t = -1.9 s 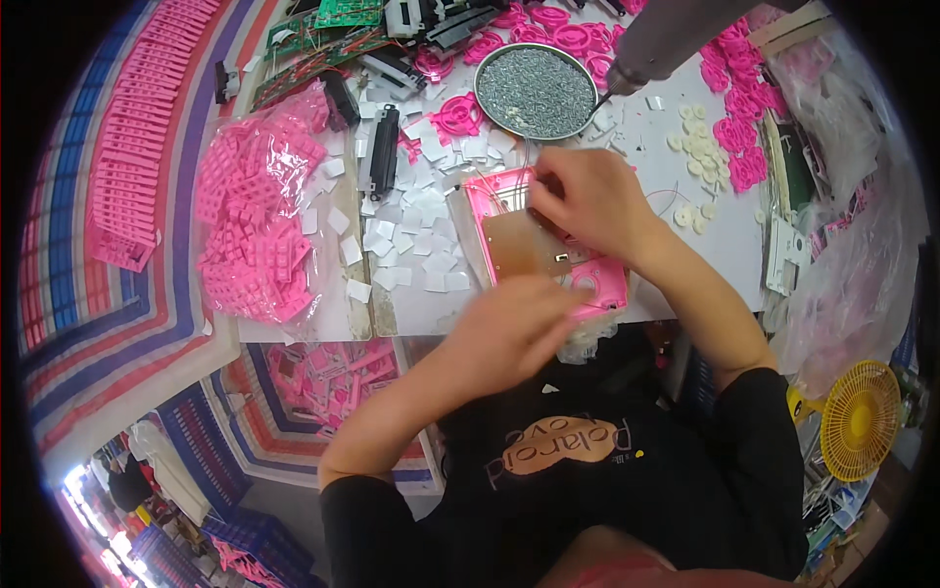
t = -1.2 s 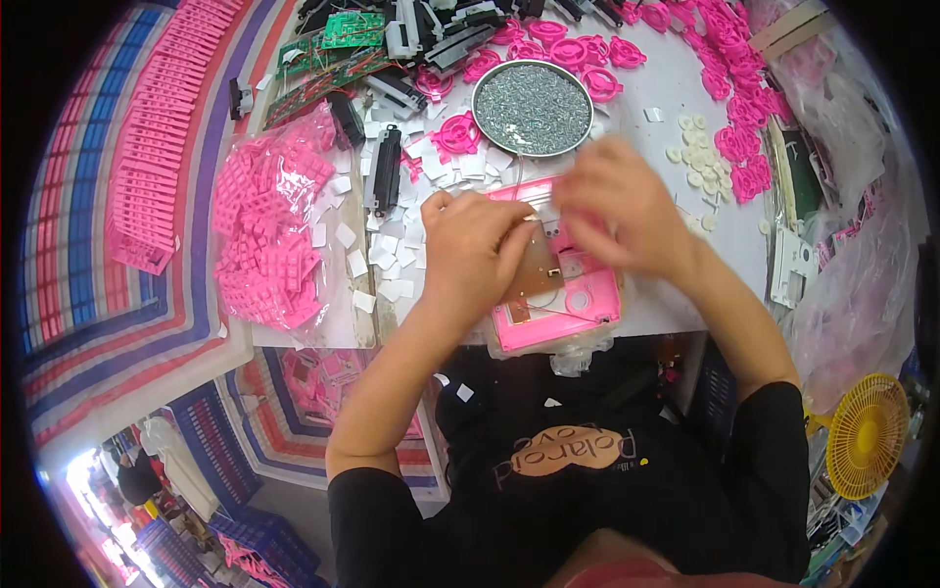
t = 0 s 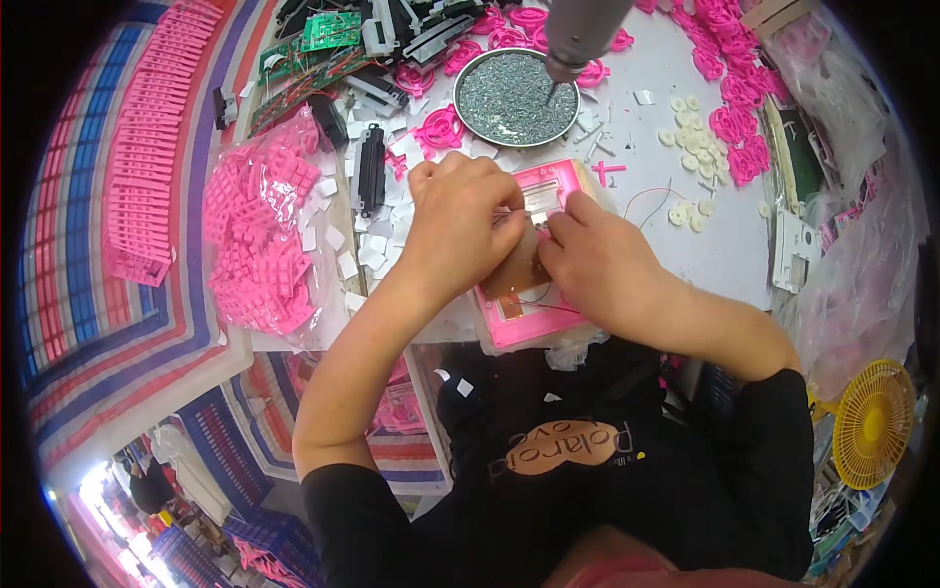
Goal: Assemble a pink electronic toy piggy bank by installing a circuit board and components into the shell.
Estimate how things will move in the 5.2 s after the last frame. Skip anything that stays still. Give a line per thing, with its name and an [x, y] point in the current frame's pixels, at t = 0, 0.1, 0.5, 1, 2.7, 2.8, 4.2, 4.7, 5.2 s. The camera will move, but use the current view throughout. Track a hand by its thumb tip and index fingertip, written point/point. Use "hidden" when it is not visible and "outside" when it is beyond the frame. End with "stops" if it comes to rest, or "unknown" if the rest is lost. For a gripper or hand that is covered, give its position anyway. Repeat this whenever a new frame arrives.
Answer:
left hand: [515, 216]/[509, 210] [519, 217]/[515, 211] [538, 226]/[536, 219] [520, 210]/[512, 200] [522, 198]/[520, 188] [519, 194]/[517, 183] [484, 224]/[475, 213] [501, 208]/[512, 199] [497, 220]/[493, 215]
right hand: [563, 265]/[555, 250] [570, 272]/[565, 263] [571, 255]/[564, 240] [550, 224]/[553, 211] [568, 239]/[552, 221] [574, 237]/[558, 220] [512, 196]/[515, 179] [528, 212]/[515, 197] [541, 230]/[508, 199]

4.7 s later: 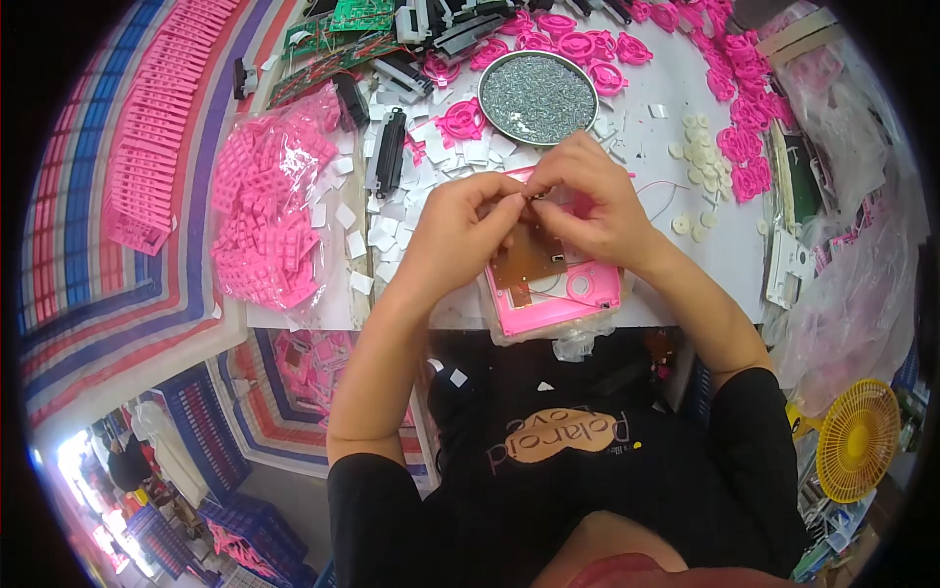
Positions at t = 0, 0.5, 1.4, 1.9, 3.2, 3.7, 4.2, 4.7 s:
black and gray roller module: hidden hidden hidden outside [511, 265] stops
left hand: [518, 199]/[529, 193] [513, 211]/[510, 206] [506, 217]/[504, 209] [501, 218]/[499, 209] [496, 247]/[495, 234] [500, 249]/[492, 240] [501, 248]/[495, 241] [504, 232]/[497, 223]
right hand: [545, 205]/[535, 190] [556, 224]/[528, 191] [574, 249]/[556, 222] outside [551, 269]/[520, 247] [551, 287]/[531, 245] [565, 272]/[528, 241] [545, 274]/[534, 234]

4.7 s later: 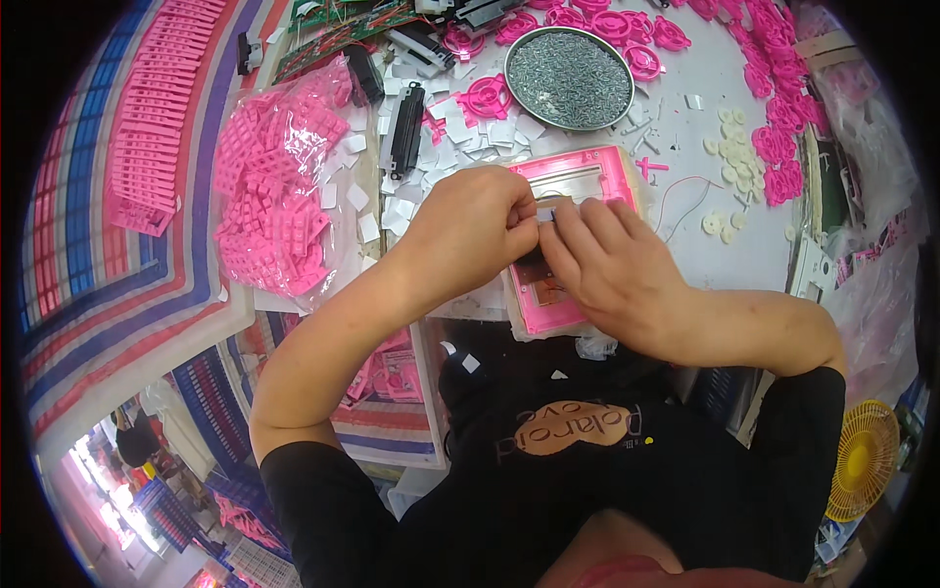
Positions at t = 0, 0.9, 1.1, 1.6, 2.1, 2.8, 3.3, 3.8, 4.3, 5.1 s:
gray electric screwdriver: [823, 40] [775, 36] [830, 204] [820, 297] [783, 267] [770, 378] [761, 350] outside stops
black and gray roller module: [538, 257] [547, 248] [579, 238] [572, 233] [554, 251] [571, 254] [566, 253] [563, 223] [554, 176] [555, 178]
left hand: [528, 221]/[521, 211] [581, 85]/[564, 80] [570, 218]/[571, 213] [562, 265]/[556, 250] [546, 276]/[523, 237] [558, 285]/[531, 244] [561, 282]/[540, 244] [563, 266]/[517, 201] [554, 256]/[524, 184] [546, 245]/[541, 181]
right hand: [570, 268]/[561, 226] [730, 27]/outside [780, 222]/[764, 114] [650, 364]/[667, 245] [577, 283]/[591, 202] [566, 343]/[579, 289] [521, 322]/[538, 268] [609, 244]/[578, 198] [582, 159]/[586, 123] [597, 198]/[586, 171]

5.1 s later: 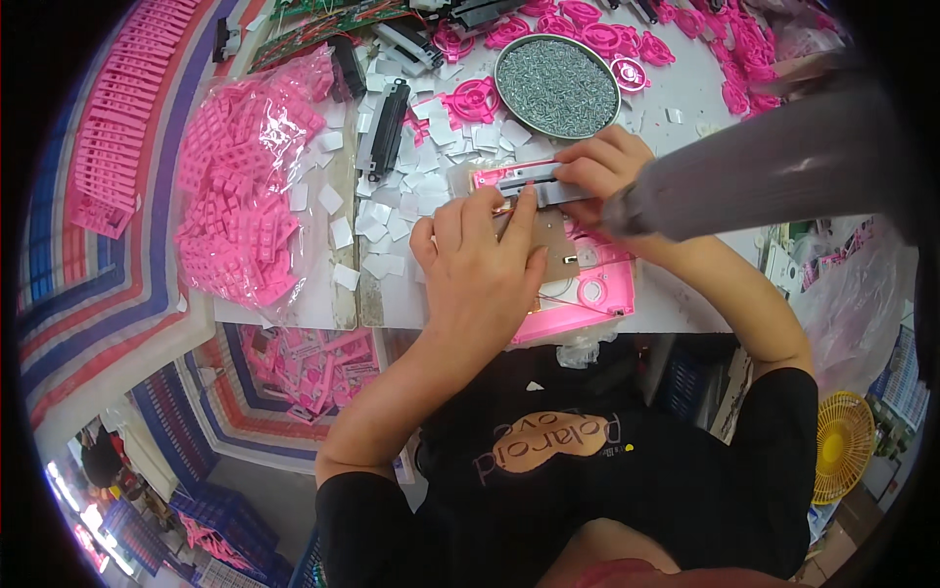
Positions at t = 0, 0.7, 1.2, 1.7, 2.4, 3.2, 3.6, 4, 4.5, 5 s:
gray electric screwdriver: [764, 169] [732, 19] [843, 209] [839, 235] [715, 69] hidden hidden [776, 2] stops
black and gray roller module: [538, 185] [575, 183] [575, 183] [575, 183] [575, 183] hidden hidden hidden hidden hidden
pink shell with keypad grid: hidden hidden hidden hidden hidden hidden hidden [64, 241] [101, 202] [82, 201]
left hand: [527, 253]/[527, 188] [558, 80]/[539, 81] [583, 218]/[590, 207] [572, 218]/[581, 196] [565, 201]/[559, 155] [494, 343]/[499, 287] [563, 344]/[570, 278] [476, 261]/[476, 206] [125, 201]/[123, 208] [79, 224]/[74, 224]
right hand: [577, 206]/[569, 178] [672, 29]/outside [748, 198]/[752, 134] [707, 221]/[710, 162] [564, 137]/[558, 97] [608, 253]/[605, 241] [589, 252]/[580, 240] [601, 241]/[581, 214] [707, 271]/[702, 243] [780, 146]/[779, 133]

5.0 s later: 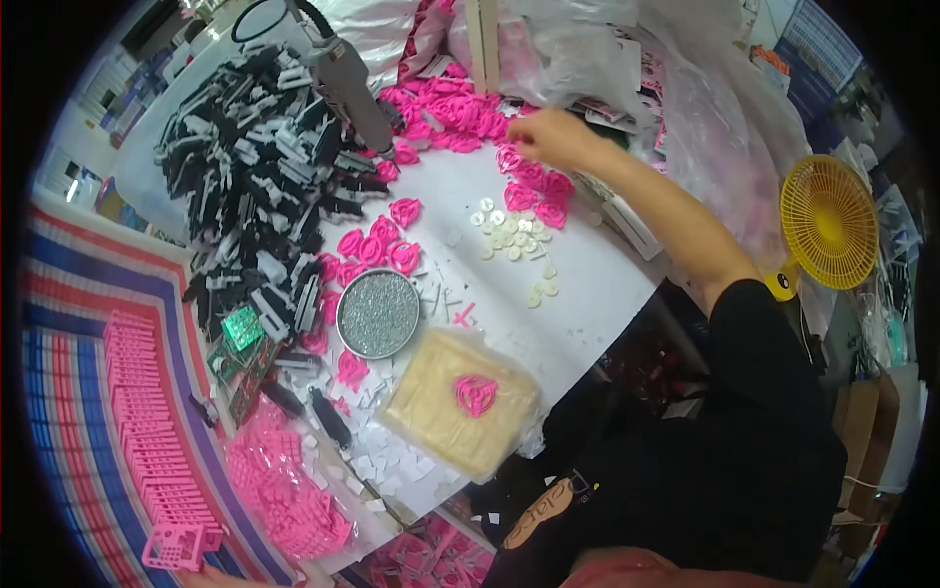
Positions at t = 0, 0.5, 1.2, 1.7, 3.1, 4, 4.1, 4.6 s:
pink shell with keypad grid: [181, 545] [288, 431] [422, 390] [407, 411] [407, 437] [353, 442] [356, 443] [383, 437]
Hello Kitty printed panel: hidden [615, 47] [501, 417] [439, 399] [432, 450] [377, 463] [379, 465] [393, 462]
left hand: [188, 560]/[183, 562] [271, 509]/[260, 478] [368, 448]/[411, 397] [421, 450]/[379, 423] [390, 460]/[369, 445] [313, 493]/[314, 461] [312, 492]/[311, 460] [438, 466]/[335, 475]
right hand: [522, 149]/[514, 139] [619, 55]/[627, 47] [514, 335]/[493, 325] [482, 356]/[455, 325] [449, 444]/[406, 424] [470, 454]/[427, 423] [473, 461]/[426, 431] [478, 478]/[433, 451]

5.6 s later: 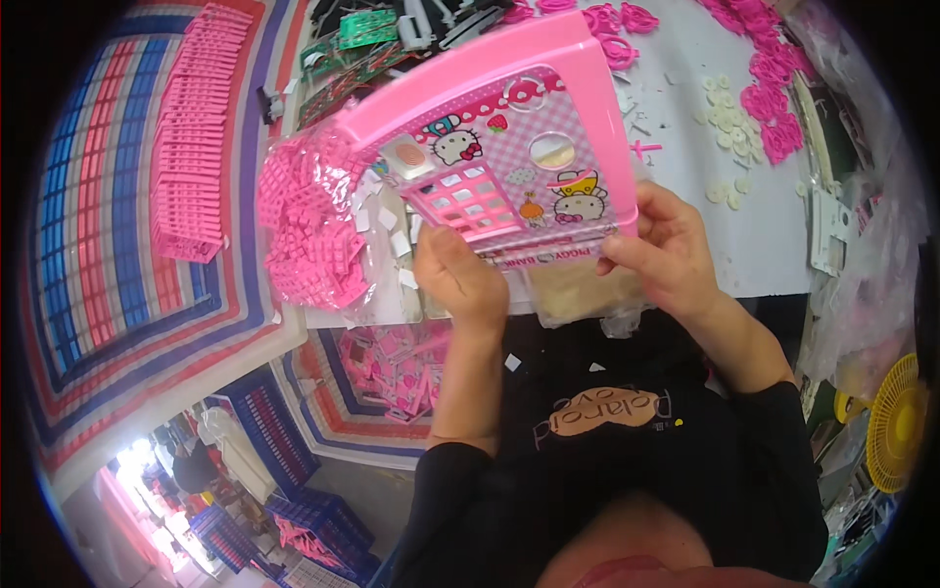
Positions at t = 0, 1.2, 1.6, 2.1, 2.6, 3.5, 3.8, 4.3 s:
gray electric screwdriver: outside outside outside outside outside [791, 165] [798, 219] [790, 236]
pink shell with keypad grid: [499, 140] [580, 223] stops
small white plastic cam: hidden [726, 134] [695, 141] hidden hidden hidden [608, 230] [608, 230]
left hand: [434, 240]/[462, 204] [571, 284]/[585, 250] [571, 282]/[584, 252] [581, 278]/[588, 254] [563, 91]/[553, 82] [603, 242]/[604, 234] [609, 251]/[608, 241] [613, 258]/[604, 243]
right hand: [609, 246]/[591, 200] [721, 146]/[719, 128] [697, 155]/[694, 142] [615, 224]/[612, 208] [616, 227]/[616, 207] [690, 185]/[651, 91] [678, 274]/[656, 176] [667, 274]/[655, 190]

